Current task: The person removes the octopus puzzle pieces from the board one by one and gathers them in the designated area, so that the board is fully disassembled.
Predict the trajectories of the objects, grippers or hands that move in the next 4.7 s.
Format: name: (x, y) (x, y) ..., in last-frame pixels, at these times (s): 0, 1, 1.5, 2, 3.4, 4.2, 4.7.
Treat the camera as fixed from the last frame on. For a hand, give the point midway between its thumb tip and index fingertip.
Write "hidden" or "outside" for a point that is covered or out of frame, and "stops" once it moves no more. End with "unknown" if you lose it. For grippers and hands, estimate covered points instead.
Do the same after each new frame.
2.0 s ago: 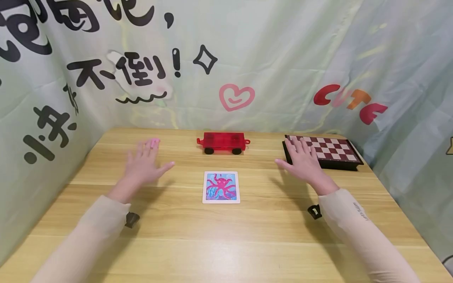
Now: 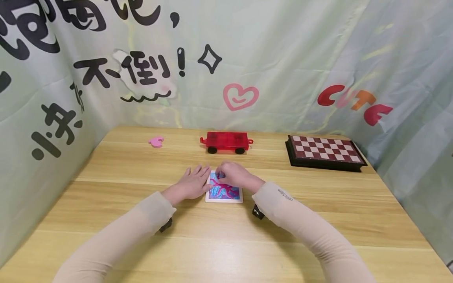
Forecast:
light blue corner puzzle piece: (214, 177) (215, 176) (219, 173) (246, 172) (256, 178) hidden hidden
right hand: (220, 179) (221, 175) (226, 172) (253, 170) (262, 174) (229, 175) (223, 180)

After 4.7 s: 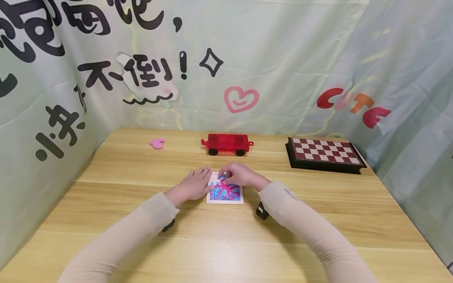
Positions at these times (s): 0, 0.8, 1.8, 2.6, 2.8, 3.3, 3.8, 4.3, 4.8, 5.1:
blue puzzle piece with pink arch: (224, 178) (224, 176) (239, 172) (274, 178) stops
right hand: (224, 181) (225, 179) (246, 170) (281, 176) (282, 176) (282, 176) (273, 172) (243, 176) (235, 183) (235, 184)

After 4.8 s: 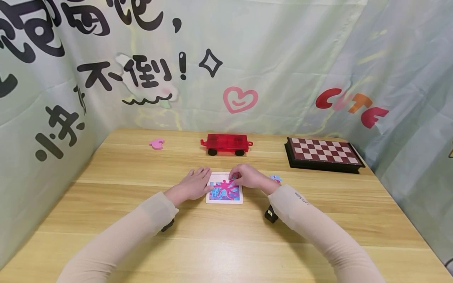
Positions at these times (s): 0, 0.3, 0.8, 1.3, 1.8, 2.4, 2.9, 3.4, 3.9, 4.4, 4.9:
blue corner puzzle piece with tentacle: (234, 180) (234, 179) (235, 177) (234, 176) (247, 171) (289, 176) (296, 180) stops
right hand: (234, 183) (234, 184) (234, 180) (237, 176) (253, 168) (295, 172) (303, 176) (301, 177) (292, 170) (254, 171) (224, 184)

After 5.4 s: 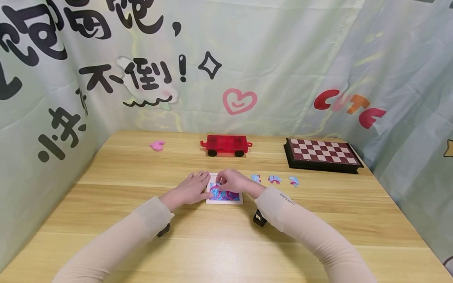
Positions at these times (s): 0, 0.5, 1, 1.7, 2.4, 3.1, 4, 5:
pink and blue edge puzzle piece: (214, 188) (215, 187) (215, 186) (235, 180) (258, 194) stops
right hand: (220, 188) (221, 186) (221, 184) (241, 181) (265, 191) (264, 191) (232, 185) (231, 185)

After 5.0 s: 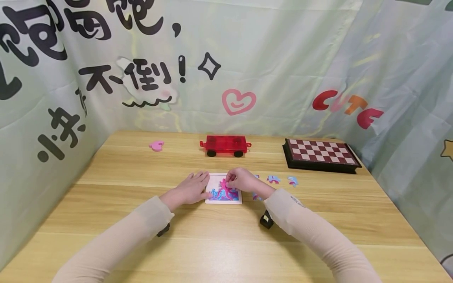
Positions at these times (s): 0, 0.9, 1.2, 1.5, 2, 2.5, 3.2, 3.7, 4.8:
pink octopus center puzzle piece: (224, 186) (226, 183) (239, 182) (262, 186) (277, 194) stops
right hand: (230, 185) (232, 183) (247, 181) (270, 185) (284, 192) (284, 193) (273, 184) (245, 185) (238, 189)

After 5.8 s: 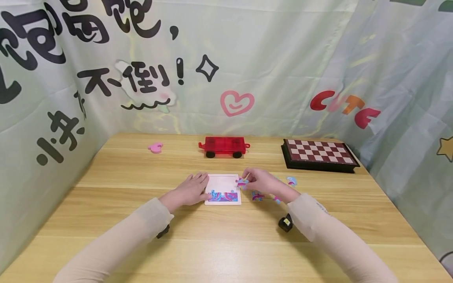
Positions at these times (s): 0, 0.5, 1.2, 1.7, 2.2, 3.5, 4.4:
blue edge puzzle piece with pink stripes: (242, 183) (279, 186) (297, 196) stops
right hand: (247, 185) (286, 184) (303, 194) (303, 190) (274, 178) (217, 195) (216, 193)

